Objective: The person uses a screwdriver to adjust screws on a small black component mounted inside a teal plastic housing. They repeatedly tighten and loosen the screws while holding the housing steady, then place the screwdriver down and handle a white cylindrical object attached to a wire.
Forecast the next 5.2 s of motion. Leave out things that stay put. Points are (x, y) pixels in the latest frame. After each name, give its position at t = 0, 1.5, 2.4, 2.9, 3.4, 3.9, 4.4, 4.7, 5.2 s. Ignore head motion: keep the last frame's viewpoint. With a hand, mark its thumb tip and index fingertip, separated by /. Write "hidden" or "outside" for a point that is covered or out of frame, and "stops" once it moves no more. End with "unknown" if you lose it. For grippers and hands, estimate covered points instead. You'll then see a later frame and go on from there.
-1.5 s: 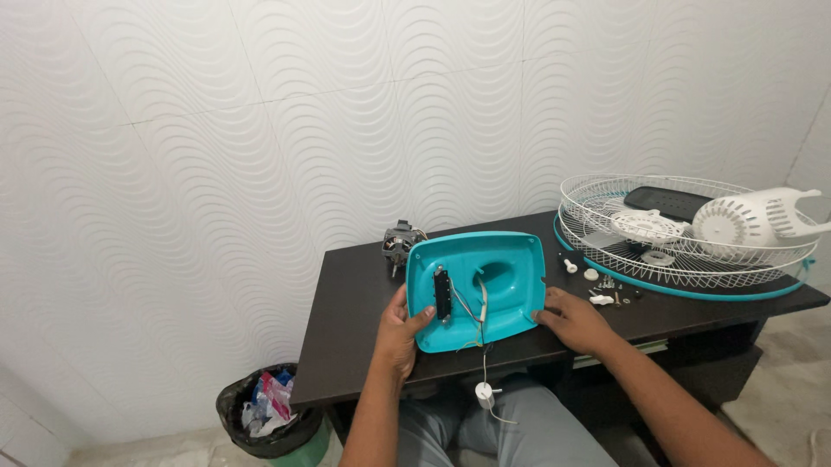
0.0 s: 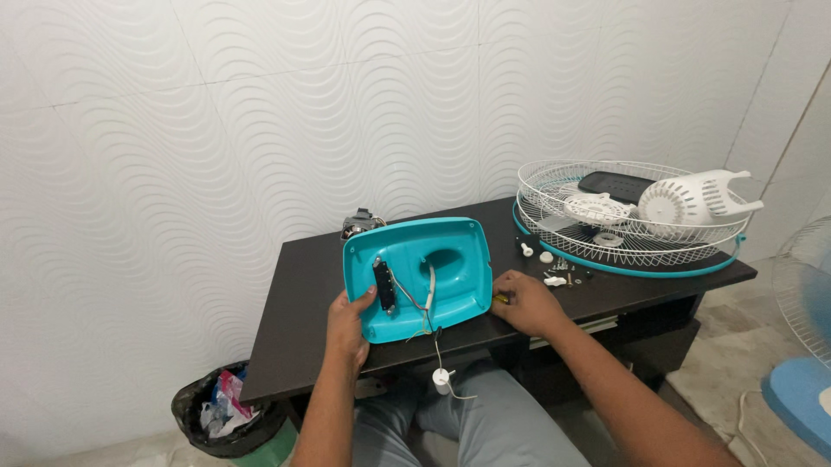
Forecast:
white cylindrical capacitor: (441, 380) (441, 380) (441, 380) (441, 380) (441, 380) (441, 380) (432, 381) (432, 376) (475, 344)
right hand: (491, 308)/(489, 297) (494, 301)/(491, 289) (493, 296)/(494, 290) (505, 294)/(512, 302) (551, 305)/(548, 298) (482, 350)/(484, 337) (431, 411)/(440, 378) (431, 380)/(440, 375) (467, 360)/(464, 334)

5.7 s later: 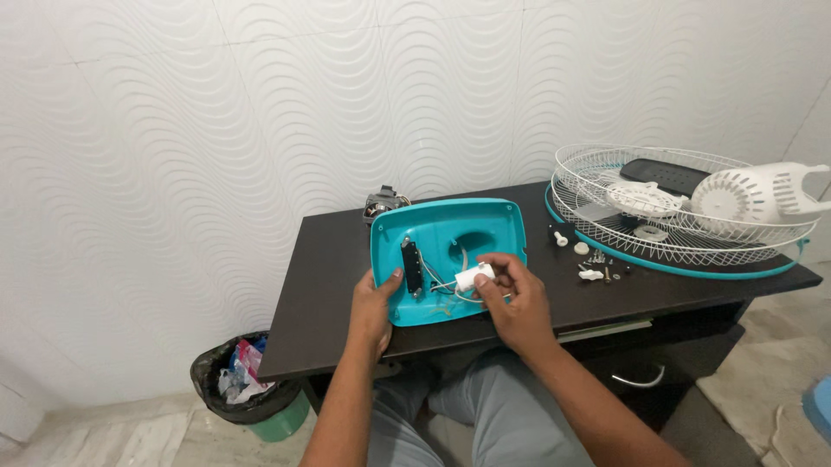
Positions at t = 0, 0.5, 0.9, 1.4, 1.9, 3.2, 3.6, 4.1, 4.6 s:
white cylindrical capacitor: (474, 276) (464, 257) (462, 260) (456, 262) stops
left hand: (400, 269)/(401, 261) (409, 266)/(370, 246) (455, 239)/(449, 228) (451, 268)/(446, 254) (454, 274)/(447, 254) (447, 280)/(442, 260) stops
right hand: (479, 279)/(481, 258) (469, 255)/(471, 250) (464, 260)/(468, 255) (460, 262)/(465, 261) (457, 265)/(463, 261) (639, 256)/(642, 250) (622, 262)/(620, 253) (614, 263)/(615, 261) (628, 256)/(630, 258)

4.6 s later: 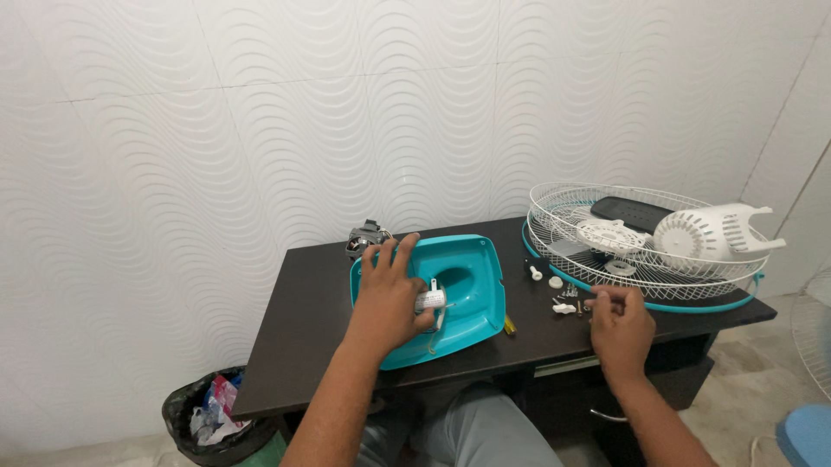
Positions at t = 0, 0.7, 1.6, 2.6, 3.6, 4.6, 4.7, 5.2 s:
small metal screw: (593, 291) (437, 283) (442, 286) (441, 289) (440, 287) hidden hidden hidden
right hand: (597, 291)/(599, 293) (445, 286)/(443, 279) (446, 293)/(448, 289) (445, 293)/(447, 288) (443, 290)/(447, 285) (513, 280)/(509, 277) (543, 283)/(534, 277) (506, 338)/(510, 319)

